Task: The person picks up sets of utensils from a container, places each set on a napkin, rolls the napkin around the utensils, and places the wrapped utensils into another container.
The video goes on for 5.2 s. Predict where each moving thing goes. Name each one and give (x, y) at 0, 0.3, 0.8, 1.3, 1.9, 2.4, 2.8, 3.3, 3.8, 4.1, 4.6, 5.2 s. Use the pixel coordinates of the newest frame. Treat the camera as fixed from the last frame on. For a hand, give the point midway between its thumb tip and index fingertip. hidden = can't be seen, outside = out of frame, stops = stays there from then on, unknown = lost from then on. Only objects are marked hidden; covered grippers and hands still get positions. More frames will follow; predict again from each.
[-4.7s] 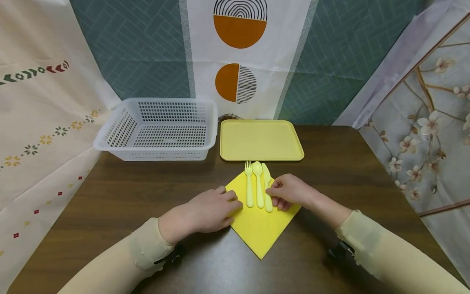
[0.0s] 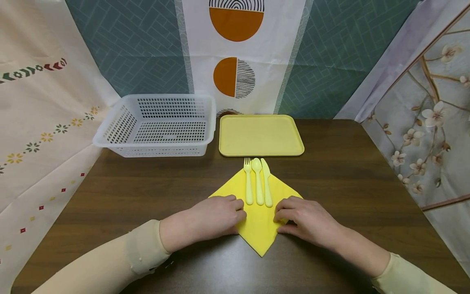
yellow napkin: (260, 210) (260, 210) (260, 209) (259, 207) (260, 201) (260, 193) (259, 191) (258, 190) (257, 190) (257, 190) (256, 190) (260, 189)
left hand: (234, 226) (235, 225) (235, 229) (236, 219) (238, 208) (236, 197) (236, 192) (236, 190) (235, 190) (234, 190) (238, 185) (252, 202)
right hand: (276, 230) (276, 228) (275, 224) (275, 219) (276, 215) (275, 200) (273, 194) (271, 192) (271, 190) (270, 191) (271, 189) (267, 189)

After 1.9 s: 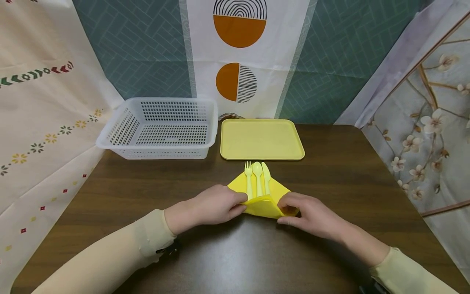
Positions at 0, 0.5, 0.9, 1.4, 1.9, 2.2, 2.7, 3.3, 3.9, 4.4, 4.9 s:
yellow napkin: (261, 204) (260, 196) (259, 194) (259, 193) (258, 193) (258, 193) (257, 193) (261, 192) stops
left hand: (239, 211) (237, 200) (237, 195) (237, 193) (236, 193) (235, 193) (239, 188) (253, 205) (255, 214) (257, 215) (259, 215)
right hand: (277, 218) (276, 203) (274, 198) (272, 195) (271, 194) (271, 194) (271, 193) (267, 192) (265, 200) stops

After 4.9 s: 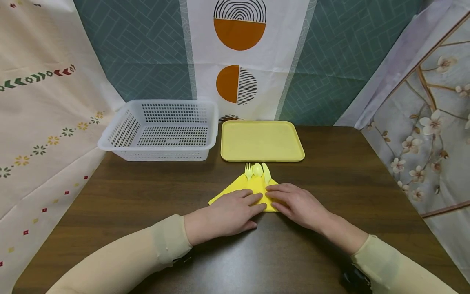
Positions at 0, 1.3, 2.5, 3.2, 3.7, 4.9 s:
right hand: (267, 202) (276, 202) (290, 207) (291, 209) (290, 204) (286, 205)

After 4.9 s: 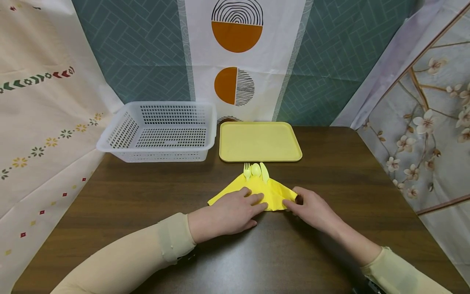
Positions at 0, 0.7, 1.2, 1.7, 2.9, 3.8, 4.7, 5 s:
left hand: (259, 215) (258, 215) (259, 215) (258, 215) (258, 220) (257, 223) (245, 214) (252, 212)
right hand: (285, 204) (280, 204) (273, 204) (269, 205) (265, 206) (261, 207) stops

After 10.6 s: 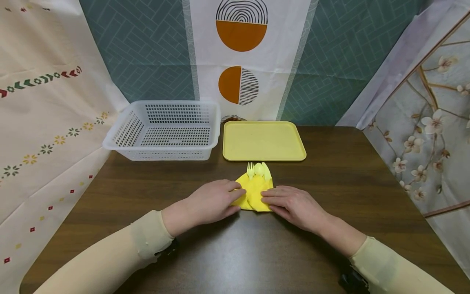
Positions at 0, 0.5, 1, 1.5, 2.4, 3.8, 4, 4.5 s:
left hand: (239, 202) (230, 195) (227, 198) (225, 199) (224, 201) (230, 196) (227, 200) (224, 204)

